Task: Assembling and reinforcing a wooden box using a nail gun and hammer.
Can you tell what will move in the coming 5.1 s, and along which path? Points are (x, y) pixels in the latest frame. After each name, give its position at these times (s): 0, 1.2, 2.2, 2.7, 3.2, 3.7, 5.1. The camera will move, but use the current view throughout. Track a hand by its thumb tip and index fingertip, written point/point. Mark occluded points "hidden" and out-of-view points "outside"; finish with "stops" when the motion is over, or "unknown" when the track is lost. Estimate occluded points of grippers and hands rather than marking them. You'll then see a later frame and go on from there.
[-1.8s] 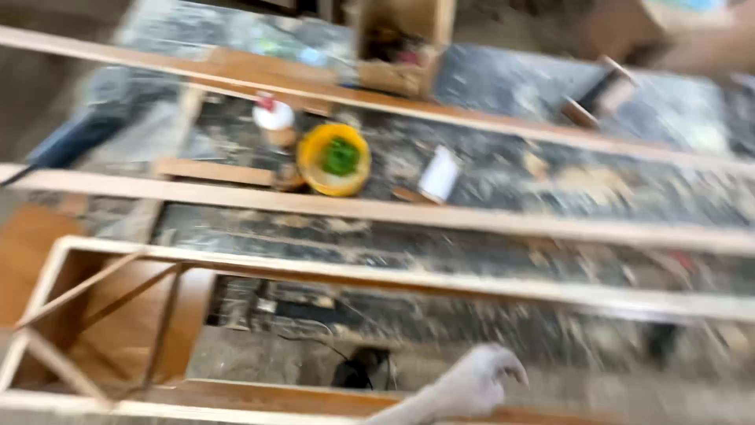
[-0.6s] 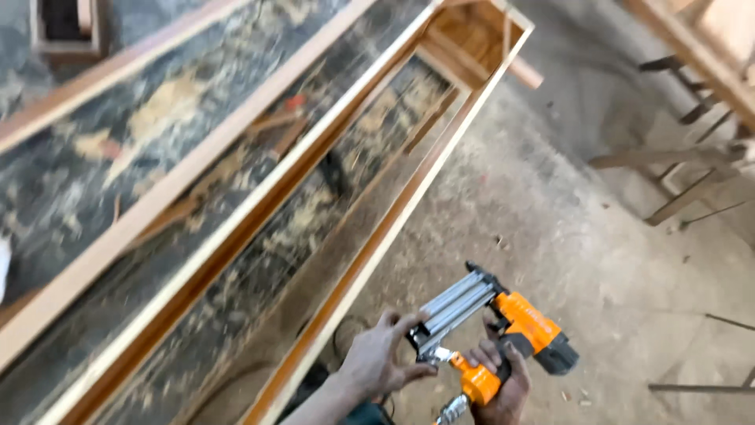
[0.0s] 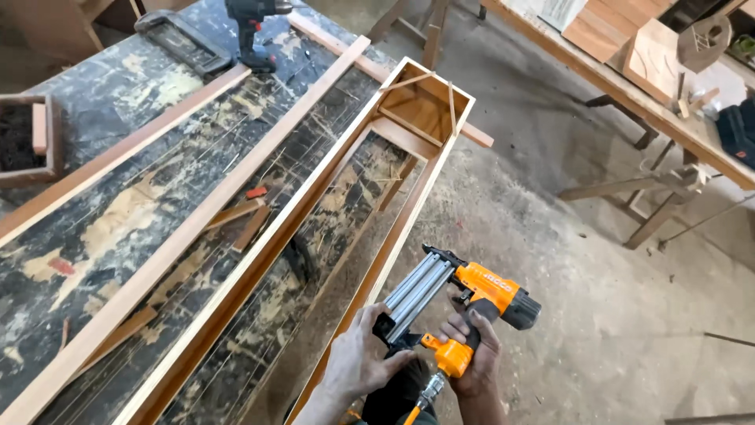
orange pneumatic nail gun: (462, 307) (525, 157) (531, 134) stops
left hand: (413, 352)/(382, 309) (464, 169)/(466, 159) (490, 122)/(488, 115) (498, 115)/(498, 109) (503, 120)/(503, 112) (493, 125)/(481, 121) (489, 124)/(467, 116)
right hand: (476, 312)/(460, 300) (539, 158)/(517, 157) (539, 139)/(518, 136) (535, 139)/(514, 136) (536, 138)/(513, 134) (538, 136)/(514, 132) (541, 139)/(524, 133)

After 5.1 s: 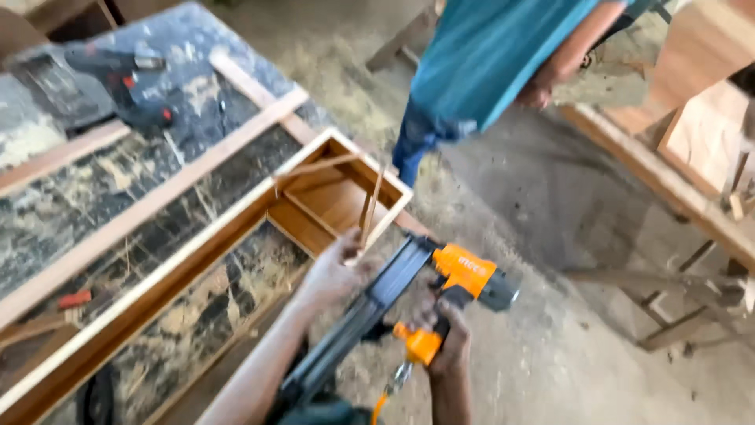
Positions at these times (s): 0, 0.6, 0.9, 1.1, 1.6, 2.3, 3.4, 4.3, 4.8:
orange pneumatic nail gun: (434, 289) (433, 295) (426, 297) (426, 296) (430, 289) (439, 268) (287, 189) (280, 190) (274, 182)
left hand: (375, 266)/(360, 240) (302, 324)/(316, 300) (316, 313)/(330, 291) (315, 314)/(331, 292) (314, 313)/(332, 296) (294, 285)/(301, 275) (259, 237)/(256, 232) (261, 241)/(259, 240) (244, 268)/(263, 268)
right hand: (444, 304)/(430, 282) (449, 308)/(430, 279) (438, 315)/(417, 286) (442, 312)/(419, 284) (447, 305)/(424, 279) (442, 286)/(430, 284) (268, 183)/(273, 185) (259, 182)/(265, 189) (261, 181)/(267, 193)

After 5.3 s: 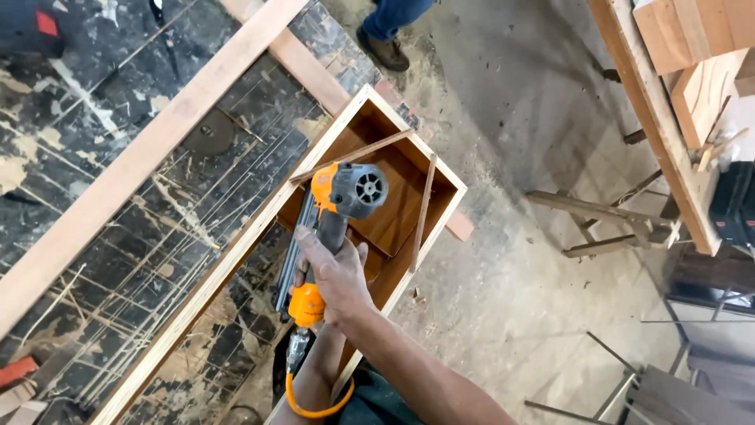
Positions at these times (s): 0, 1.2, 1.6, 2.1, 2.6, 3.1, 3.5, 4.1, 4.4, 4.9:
orange pneumatic nail gun: (328, 230) (319, 240) (324, 238) (400, 280) (364, 263) (365, 257) (358, 258) (334, 243) (333, 240) (345, 238)
left hand: (329, 280)/(348, 266) (306, 265)/(314, 268) (302, 256)/(311, 255) (316, 245)/(313, 218) (321, 232)/(318, 212) (332, 268)/(322, 246) (325, 267)/(327, 252) (308, 258)/(303, 238) (307, 255)/(302, 235) (312, 257)/(308, 248)
right hand: (303, 230)/(305, 242) (306, 234)/(311, 248) (313, 240)/(317, 249) (403, 283)/(389, 271) (358, 268)/(354, 258) (353, 260)/(347, 255) (343, 261)/(339, 256) (317, 249)/(312, 247) (318, 242)/(313, 242) (329, 245)/(321, 251)

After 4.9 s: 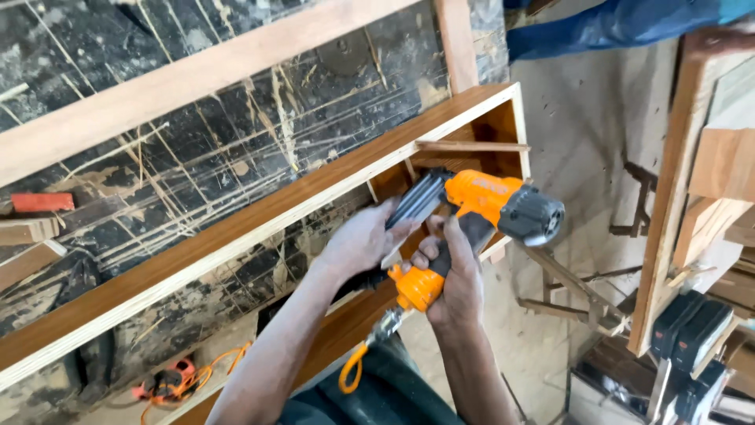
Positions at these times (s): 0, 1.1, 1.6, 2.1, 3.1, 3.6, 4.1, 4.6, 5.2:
orange pneumatic nail gun: (460, 224) (466, 276) (464, 275) (464, 295) (460, 295) (459, 291) (456, 299) (326, 259) (233, 256)
left hand: (416, 227)/(399, 214) (425, 264)/(411, 237) (425, 264)/(411, 240) (428, 285)/(418, 262) (425, 283)/(416, 261) (426, 286)/(416, 264) (425, 295)/(418, 282) (291, 305)/(234, 253) (240, 386)/(102, 419)
right hand: (456, 226)/(436, 226) (452, 282)/(443, 266) (450, 278)/(443, 263) (455, 302)/(450, 290) (445, 296)/(444, 278) (447, 292)/(443, 287) (448, 302)/(450, 303) (347, 356)/(334, 295) (280, 236)/(278, 218)

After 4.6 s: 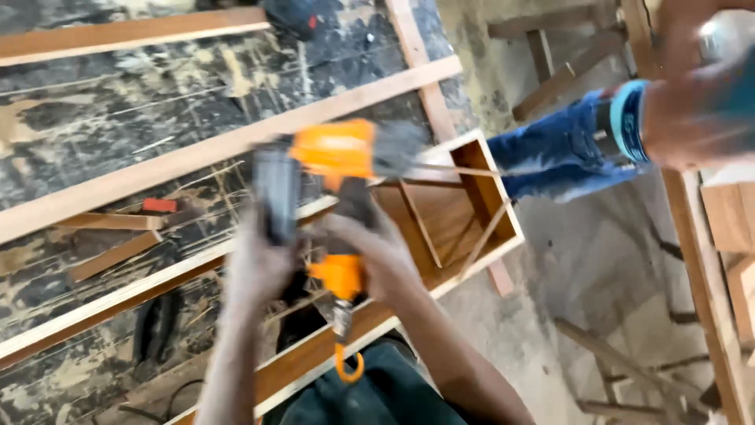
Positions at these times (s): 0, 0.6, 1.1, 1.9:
orange pneumatic nail gun: (330, 189) (275, 191) (261, 120) (178, 181)
left hand: (308, 236)/(275, 201) (269, 269)/(190, 254) (166, 348)/(121, 343) (91, 405)/(56, 397)
right hand: (338, 229)/(334, 207) (305, 201)/(305, 197) (281, 133)/(286, 136) (137, 229)/(126, 206)

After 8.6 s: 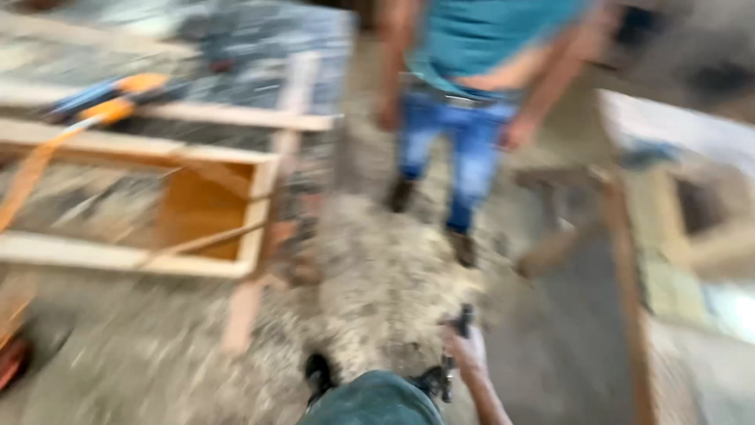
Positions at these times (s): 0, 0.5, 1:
claw hammer with black handle: (457, 345) (292, 245) (219, 214)
right hand: (447, 318)/(438, 326) (284, 197)/(278, 217) (182, 177)/(198, 199)

